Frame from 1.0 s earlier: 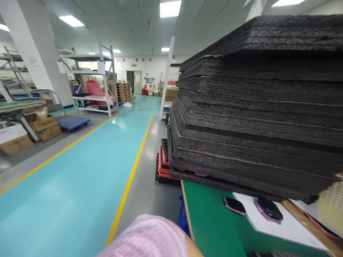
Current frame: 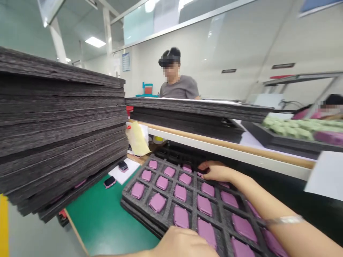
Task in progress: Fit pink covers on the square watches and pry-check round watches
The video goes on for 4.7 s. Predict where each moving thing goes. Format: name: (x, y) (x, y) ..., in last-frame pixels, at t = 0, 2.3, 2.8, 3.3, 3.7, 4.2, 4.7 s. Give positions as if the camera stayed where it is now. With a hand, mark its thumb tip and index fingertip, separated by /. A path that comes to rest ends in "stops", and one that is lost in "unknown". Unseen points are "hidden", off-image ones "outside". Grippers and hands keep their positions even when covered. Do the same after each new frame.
stack of pink square smartwatches: hidden hidden hidden (237, 175) (220, 250) (222, 255) outside
right hand: (198, 172)/(197, 170) (217, 150)/(219, 149) (218, 161)/(220, 158) (227, 179)/(231, 169) outside/(209, 226) outside/(207, 206) outside/(213, 204)

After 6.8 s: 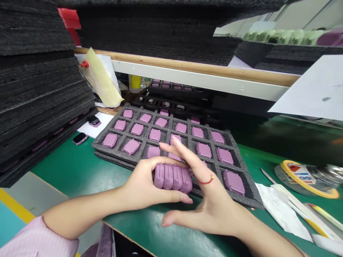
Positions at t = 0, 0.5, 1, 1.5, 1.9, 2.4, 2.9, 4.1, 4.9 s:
stack of pink square smartwatches: (173, 178) (174, 184) (173, 188) (180, 179) (179, 179) (182, 177) (183, 177) (175, 180) (171, 177)
left hand: (195, 201)/(187, 170) (192, 205)/(192, 175) (192, 199)/(197, 182) (198, 209)/(199, 168) (191, 185)/(192, 169) (183, 172)/(190, 167) (186, 194)/(189, 165) (189, 186)/(184, 162) (195, 203)/(184, 164)
right hand: (158, 214)/(172, 139) (158, 201)/(159, 160) (177, 194)/(162, 143) (163, 191)/(188, 132) (162, 186)/(186, 132) (165, 187)/(187, 131) (165, 187)/(185, 129) (160, 186)/(180, 138) (158, 185)/(176, 137)

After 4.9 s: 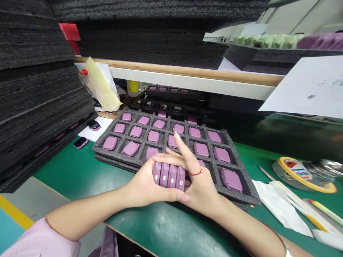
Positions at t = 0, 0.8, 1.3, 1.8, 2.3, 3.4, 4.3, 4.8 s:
stack of pink square smartwatches: (169, 176) (170, 176) (173, 177) (169, 175) (165, 170) (168, 170) (171, 175) (169, 175)
small white wipe: (326, 239) (326, 239) (326, 239) (326, 239) (326, 239) outside (190, 167) (189, 175)
left hand: (192, 200)/(181, 164) (190, 201)/(175, 159) (194, 208)/(177, 159) (187, 189)/(175, 162) (188, 187)/(173, 157) (192, 186)/(174, 157) (190, 194)/(176, 164) (189, 192)/(176, 164)
right hand: (157, 184)/(170, 138) (158, 188)/(170, 137) (157, 189)/(174, 133) (155, 188)/(170, 137) (163, 204)/(182, 147) outside (195, 171)/(191, 174) (195, 174)/(190, 179)

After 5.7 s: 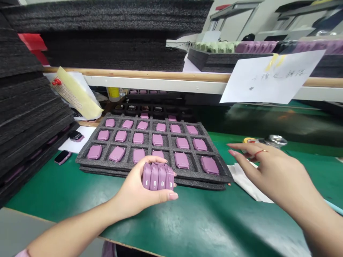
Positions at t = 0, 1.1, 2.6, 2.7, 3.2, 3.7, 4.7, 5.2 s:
stack of pink square smartwatches: (158, 177) (160, 183) (161, 181) (155, 179) (149, 175) (149, 177) (150, 178) (141, 177)
left hand: (178, 196)/(164, 164) (172, 193)/(167, 168) (180, 201)/(181, 170) (177, 193)/(178, 168) (152, 166)/(169, 169) (144, 168)/(172, 173) (147, 174)/(168, 166) (147, 163)/(166, 168)
right hand: (230, 155)/(224, 153) (185, 139)/(165, 143) (151, 192)/(162, 139) (151, 188)/(149, 149) (162, 176)/(167, 180) (158, 191)/(157, 159) (184, 206)/(155, 202) (160, 186)/(158, 163)

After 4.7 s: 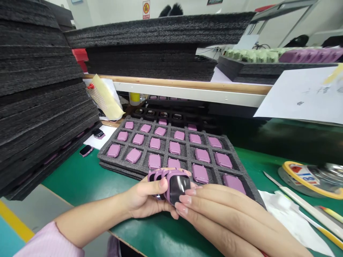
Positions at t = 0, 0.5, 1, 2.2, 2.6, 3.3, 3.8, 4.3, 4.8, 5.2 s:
stack of pink square smartwatches: (167, 184) (158, 181) (166, 181) (167, 183) (168, 186) (167, 187) (164, 184) (157, 185) (163, 182) (168, 184)
pink square smartwatch: (179, 188) (178, 186) (203, 154) (190, 157) stops
pink square smartwatch: hidden hidden (172, 181) (171, 183) (171, 186) (171, 186) (169, 183) (173, 185) (192, 155) (205, 155)
left hand: (166, 180)/(187, 176) (167, 169)/(184, 177) (170, 169)/(181, 171) (169, 162)/(185, 178) (167, 162)/(186, 181) (168, 164)/(183, 184) (169, 165)/(179, 186) (170, 163)/(177, 186) (170, 161)/(176, 178) (171, 161)/(182, 184)
right hand: (203, 221)/(175, 208) (177, 194)/(178, 171) (196, 163)/(197, 147) (217, 156)/(218, 161) (199, 167)/(200, 167) (202, 206)/(180, 197) (174, 207)/(164, 186) (170, 200)/(172, 172) (191, 157)/(192, 147) (174, 198)/(179, 185)

